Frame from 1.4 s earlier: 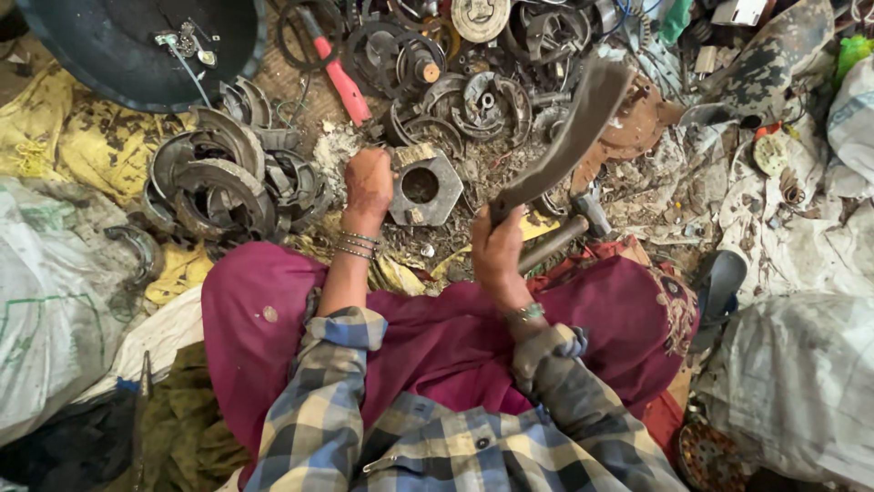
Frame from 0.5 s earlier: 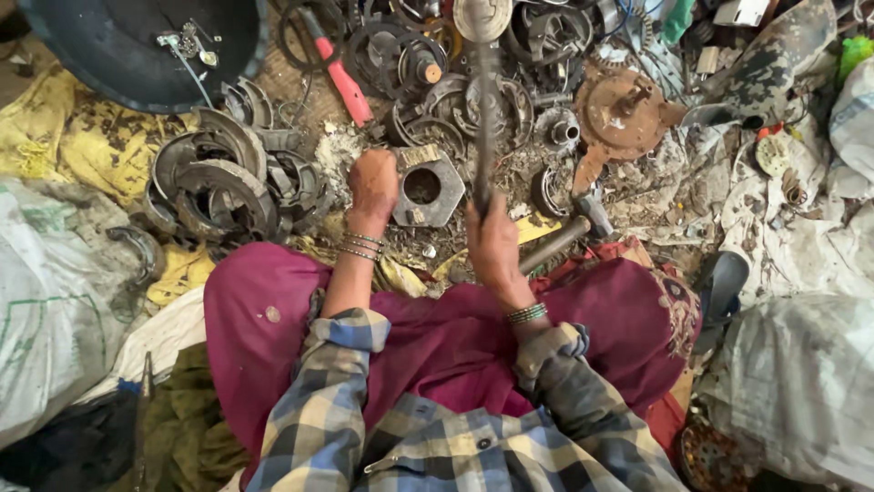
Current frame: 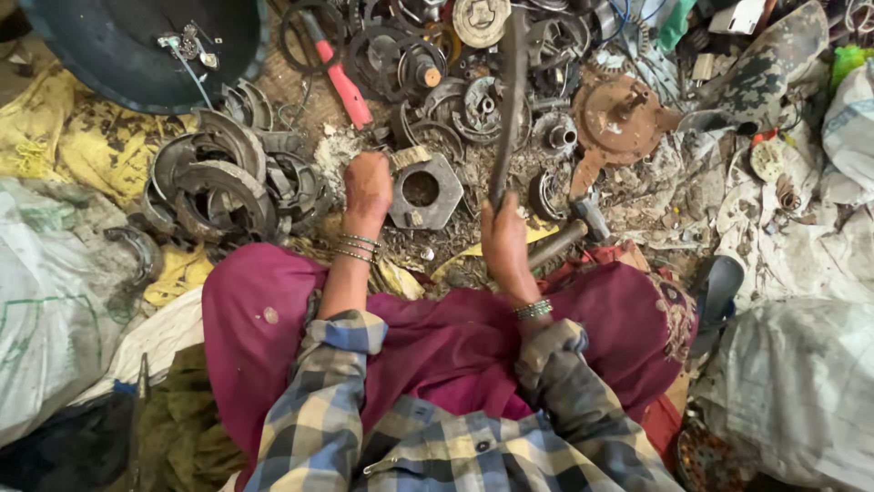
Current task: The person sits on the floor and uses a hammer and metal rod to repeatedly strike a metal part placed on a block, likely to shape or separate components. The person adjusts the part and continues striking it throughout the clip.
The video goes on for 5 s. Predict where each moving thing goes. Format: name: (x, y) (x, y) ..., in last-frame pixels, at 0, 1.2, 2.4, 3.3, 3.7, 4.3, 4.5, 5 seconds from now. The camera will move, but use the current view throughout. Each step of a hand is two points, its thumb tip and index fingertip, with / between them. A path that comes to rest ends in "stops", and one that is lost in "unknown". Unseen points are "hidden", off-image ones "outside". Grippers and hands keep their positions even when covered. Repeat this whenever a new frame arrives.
curved metal machete blade: (509, 120) (507, 147) (486, 179) (454, 171) (550, 184) (484, 169) (499, 165) (509, 169)
curved metal brake shoe: (407, 157) (434, 193) (438, 197) (434, 196) (437, 193) (444, 194) stops
left hand: (381, 169)/(381, 173) (417, 194)/(414, 202) (415, 203)/(413, 204) (418, 197)/(415, 207) (414, 207)/(415, 205) (420, 207)/(423, 201) (426, 206)/(425, 209) (424, 210)/(425, 212)
right hand: (487, 211)/(497, 205) (485, 229)/(495, 225) (480, 246)/(493, 241) (472, 242)/(486, 235) (492, 237)/(502, 230) (475, 237)/(489, 229) stops

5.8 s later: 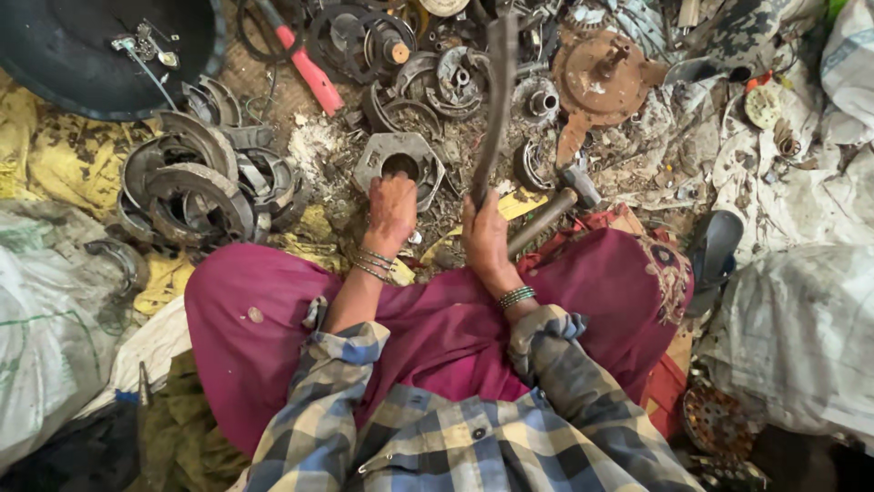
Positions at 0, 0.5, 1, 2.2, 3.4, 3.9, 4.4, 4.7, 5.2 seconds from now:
curved metal machete blade: (497, 120) (485, 125) (451, 142) (477, 145) (458, 144) (456, 149) (469, 144) (451, 168) (456, 169)
curved metal brake shoe: (429, 178) (429, 177) (411, 167) (415, 177) (398, 136) (401, 140) (404, 150) stops
left hand: (408, 195)/(409, 198) (409, 195)/(405, 200) (399, 183)/(395, 163) (394, 182)/(395, 180) (392, 162)/(383, 141) (379, 163)/(378, 144) (382, 151)/(382, 159) (382, 154)/(381, 159) (380, 160)/(377, 163)
right hand: (467, 208)/(478, 205) (464, 208)/(476, 204) (456, 221)/(469, 217) (462, 221)/(474, 214) (456, 224)/(463, 212) (455, 229)/(464, 218) (460, 226)/(471, 212) (451, 231)/(463, 224) (451, 233)/(463, 220)

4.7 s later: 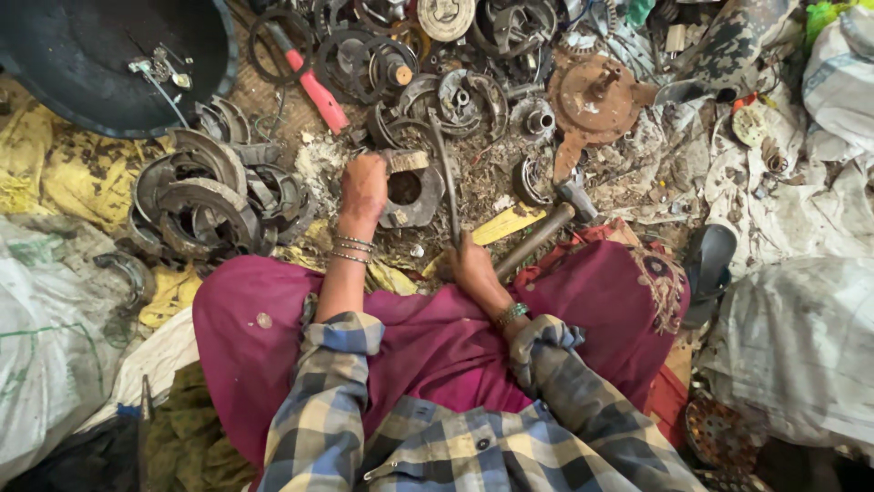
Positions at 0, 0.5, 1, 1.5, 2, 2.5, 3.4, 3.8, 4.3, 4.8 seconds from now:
curved metal machete blade: (448, 180) (452, 182) (451, 182) (455, 174) (476, 160) (491, 149) (454, 184) (422, 168) (438, 171) (442, 169)
right hand: (448, 242)/(459, 235) (447, 244)/(460, 231) (443, 244)/(455, 237) (446, 247)/(459, 241) (458, 243)/(469, 233) (465, 233)/(478, 226) (444, 247)/(458, 232) (443, 240)/(455, 231) (450, 232)/(459, 224) (452, 223)/(461, 216)

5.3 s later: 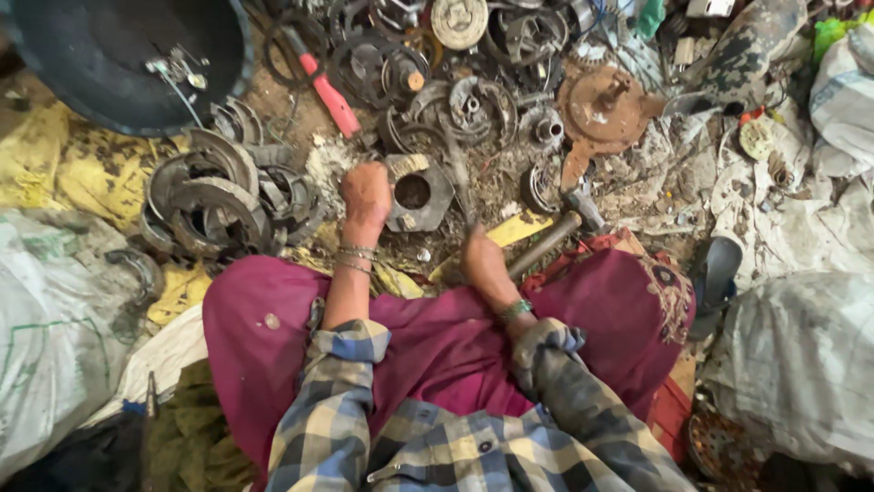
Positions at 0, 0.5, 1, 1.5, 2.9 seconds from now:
curved metal machete blade: (460, 178) (460, 186) (484, 152) (481, 161) (482, 161)
curved metal brake shoe: (406, 165) (409, 166) (427, 190) stops
left hand: (393, 182)/(383, 182) (394, 188)/(386, 172) (424, 203)/(414, 181) (427, 206)/(420, 185) (418, 206)/(417, 185)

